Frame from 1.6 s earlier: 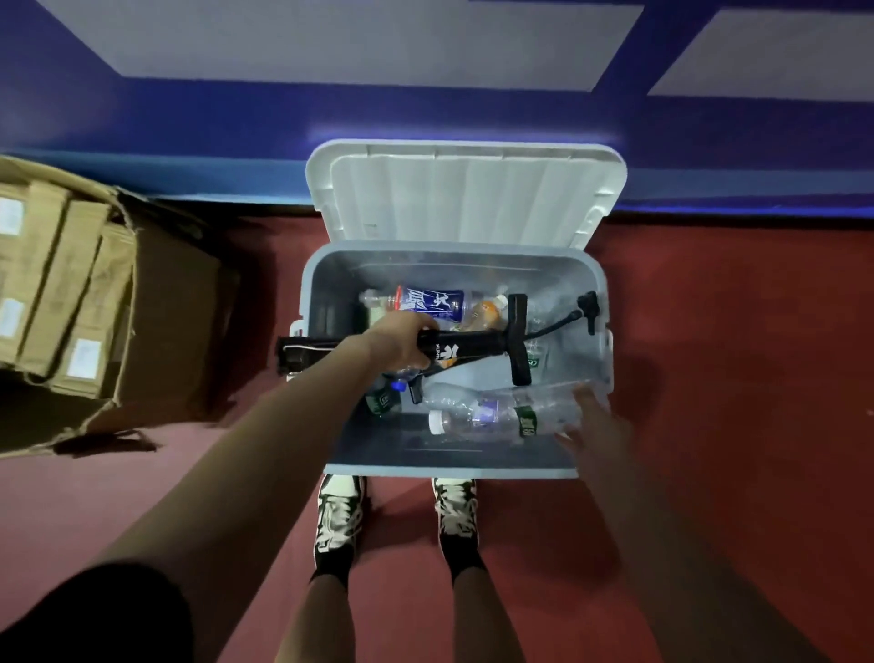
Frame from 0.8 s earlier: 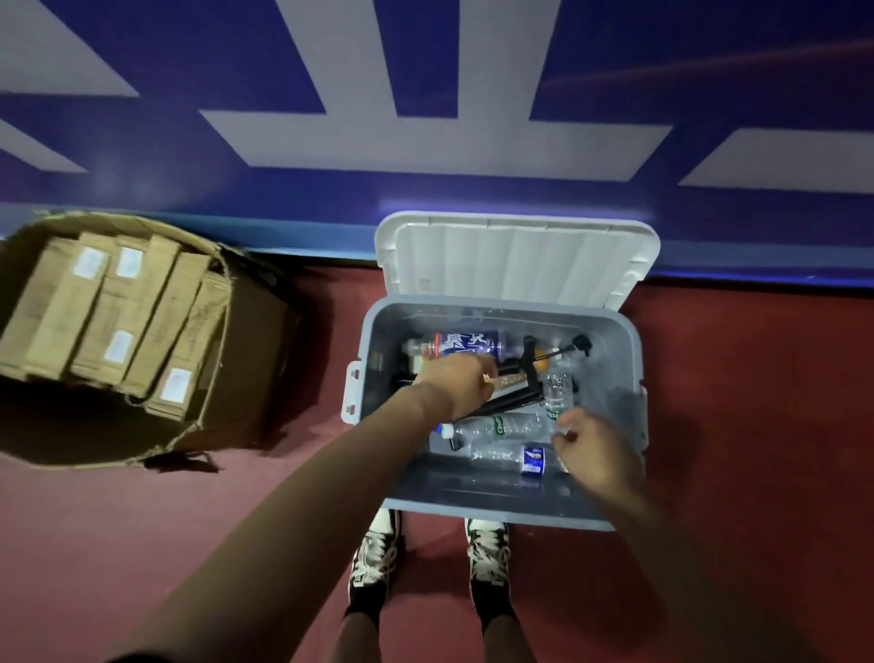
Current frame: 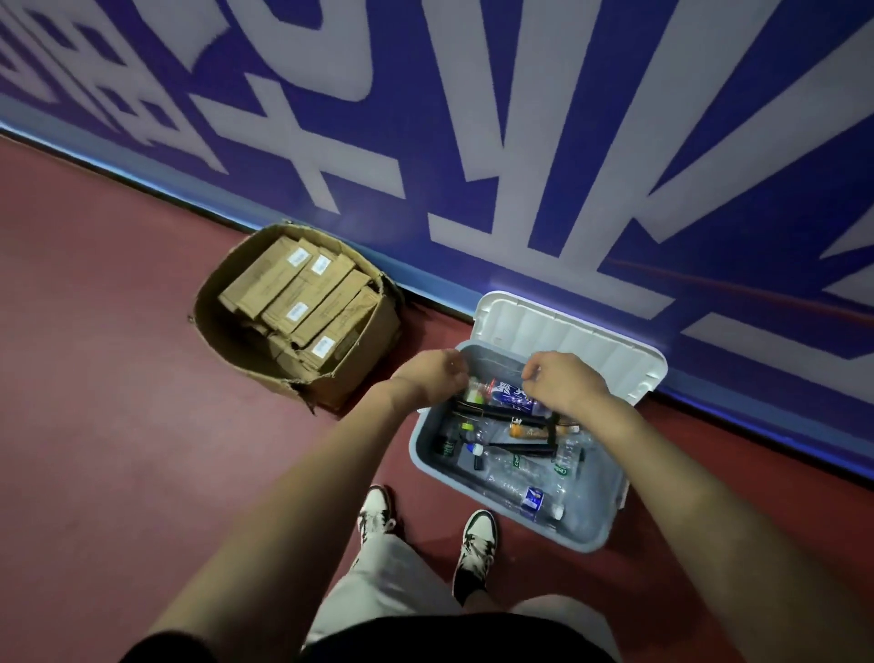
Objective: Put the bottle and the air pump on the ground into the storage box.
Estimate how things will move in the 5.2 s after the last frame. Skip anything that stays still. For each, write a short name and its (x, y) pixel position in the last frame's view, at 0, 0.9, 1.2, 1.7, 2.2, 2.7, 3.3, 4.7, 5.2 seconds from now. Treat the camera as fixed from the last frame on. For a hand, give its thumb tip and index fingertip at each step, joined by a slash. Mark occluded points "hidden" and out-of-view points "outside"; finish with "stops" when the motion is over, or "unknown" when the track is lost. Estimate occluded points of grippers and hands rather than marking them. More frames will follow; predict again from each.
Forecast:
left hand: (464, 377)/(460, 374) (98, 492)/(119, 477) outside outside outside outside outside outside outside
right hand: (527, 382)/(522, 381) (197, 450)/(199, 448) (47, 474)/(48, 475) outside outside outside outside outside outside

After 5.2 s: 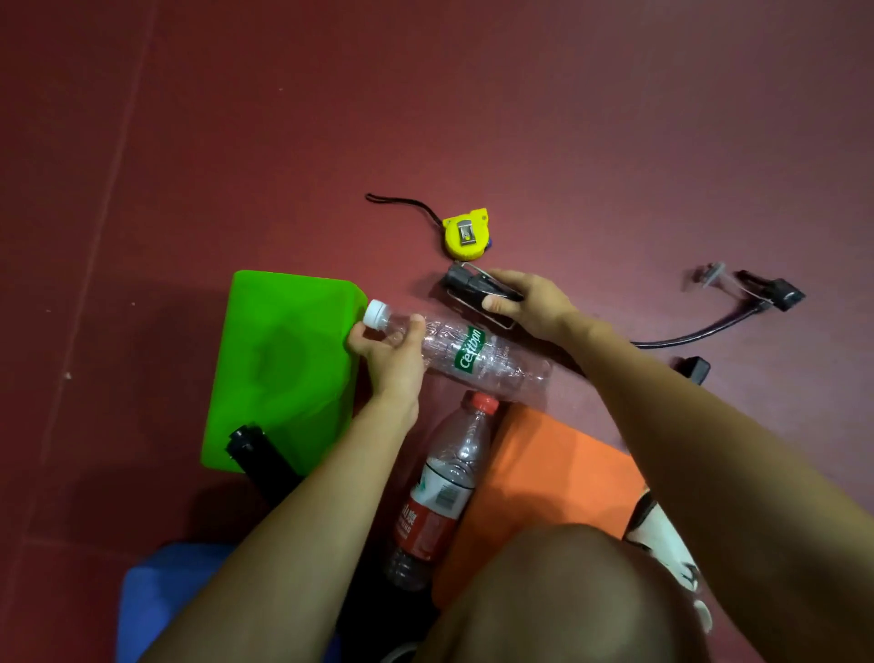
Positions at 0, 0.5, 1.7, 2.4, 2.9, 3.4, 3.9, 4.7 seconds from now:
clear bottle with green Cestbon label: (464, 349) (568, 302) hidden hidden hidden hidden hidden hidden
black air pump with hose: (553, 328) outside hidden hidden hidden hidden hidden hidden
left hand: (418, 319)/(372, 324) (314, 55)/(149, 66) unknown

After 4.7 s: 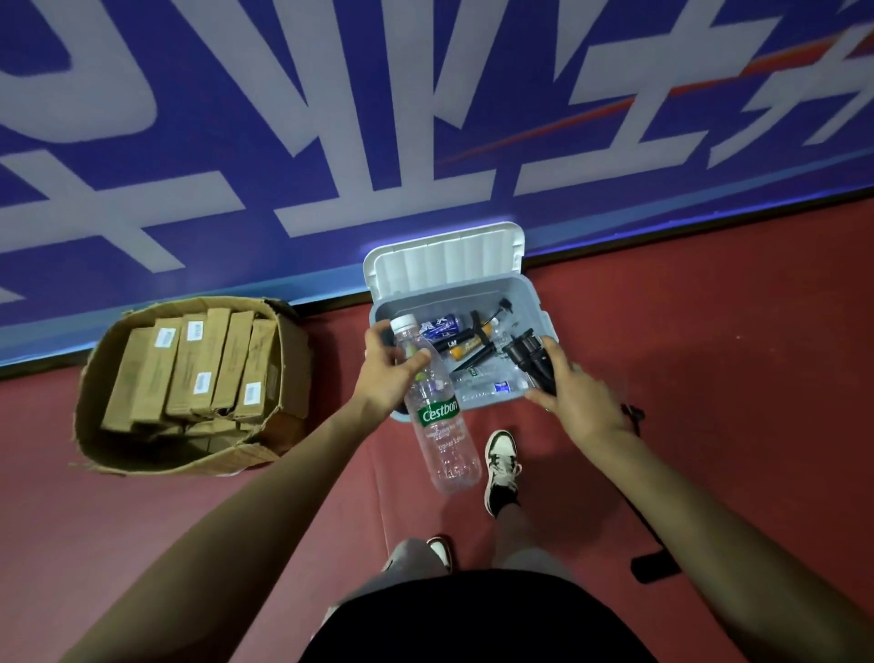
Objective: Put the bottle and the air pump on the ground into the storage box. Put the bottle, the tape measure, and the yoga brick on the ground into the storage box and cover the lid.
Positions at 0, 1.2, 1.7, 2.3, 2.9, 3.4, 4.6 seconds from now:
clear bottle with green Cestbon label: (437, 407) (412, 321) (413, 332) (425, 328) hidden hidden hidden
black air pump with hose: (587, 437) (498, 338) (455, 362) stops
left hand: (426, 353)/(397, 326) (396, 301)/(367, 297) (416, 309)/(392, 295) (394, 312)/(396, 312) (389, 309)/(388, 315) (350, 310)/(353, 315) (42, 482)/(61, 468)
right hand: (526, 387)/(545, 334) (503, 271)/(520, 283) (480, 334)/(478, 340) (451, 298)/(450, 304) (428, 277)/(427, 286) (401, 271)/(400, 280) (128, 415)/(134, 419)

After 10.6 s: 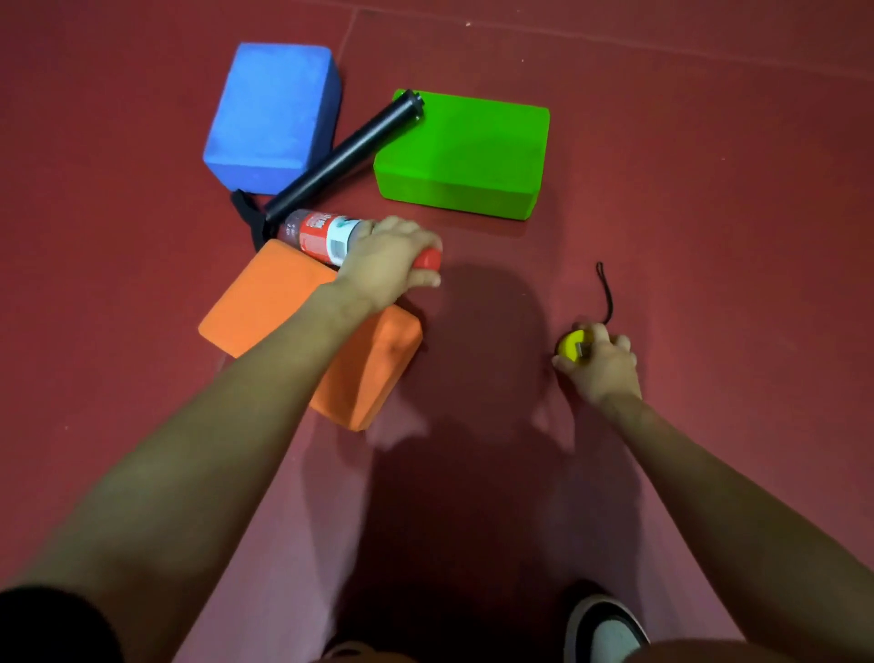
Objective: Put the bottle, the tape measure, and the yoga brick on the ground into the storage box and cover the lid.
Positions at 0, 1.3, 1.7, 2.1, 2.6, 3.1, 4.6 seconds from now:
clear bottle with red label and cap: (355, 242) hidden hidden hidden hidden hidden outside
yellow tape measure: (575, 346) hidden hidden hidden hidden hidden outside

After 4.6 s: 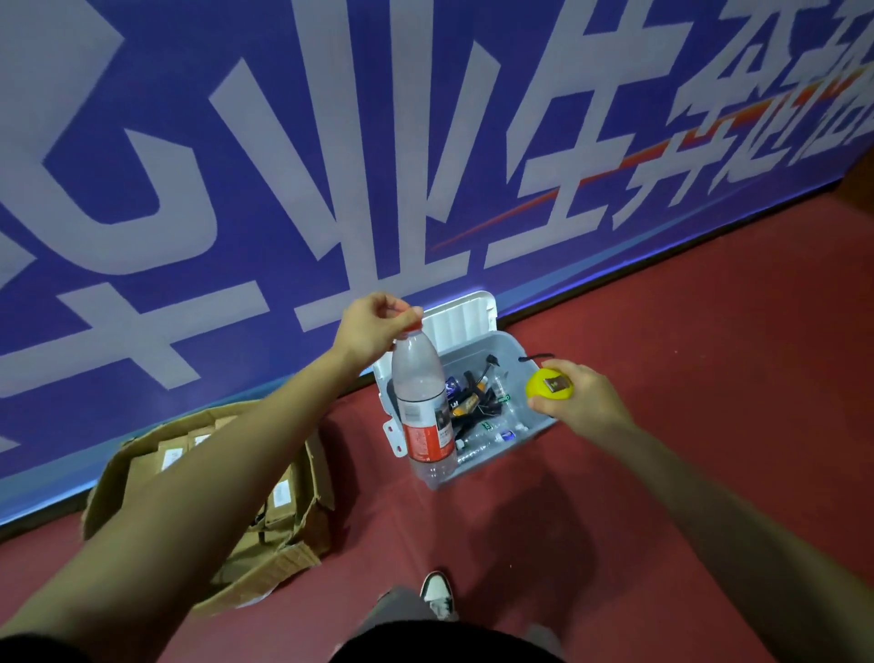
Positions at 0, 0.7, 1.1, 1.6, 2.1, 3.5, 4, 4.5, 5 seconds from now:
clear bottle with red label and cap: (423, 405) (431, 403) (437, 408) (457, 426) (459, 439) (459, 439) (459, 439) hidden hidden
yellow tape measure: (549, 387) (518, 387) (517, 391) (476, 400) (476, 400) (476, 400) (476, 400) hidden hidden
left hand: (421, 309)/(409, 314) (419, 315)/(408, 322) (421, 345)/(415, 353) (430, 365)/(426, 370) (426, 338)/(423, 345) (362, 483)/(356, 490) outside outside unknown
right hand: (526, 405)/(537, 371) (500, 345)/(510, 336) (498, 348)/(503, 344) (500, 353)/(497, 355) (475, 326)/(471, 333) (410, 410)/(407, 416) (408, 620)/(403, 622) outside unknown

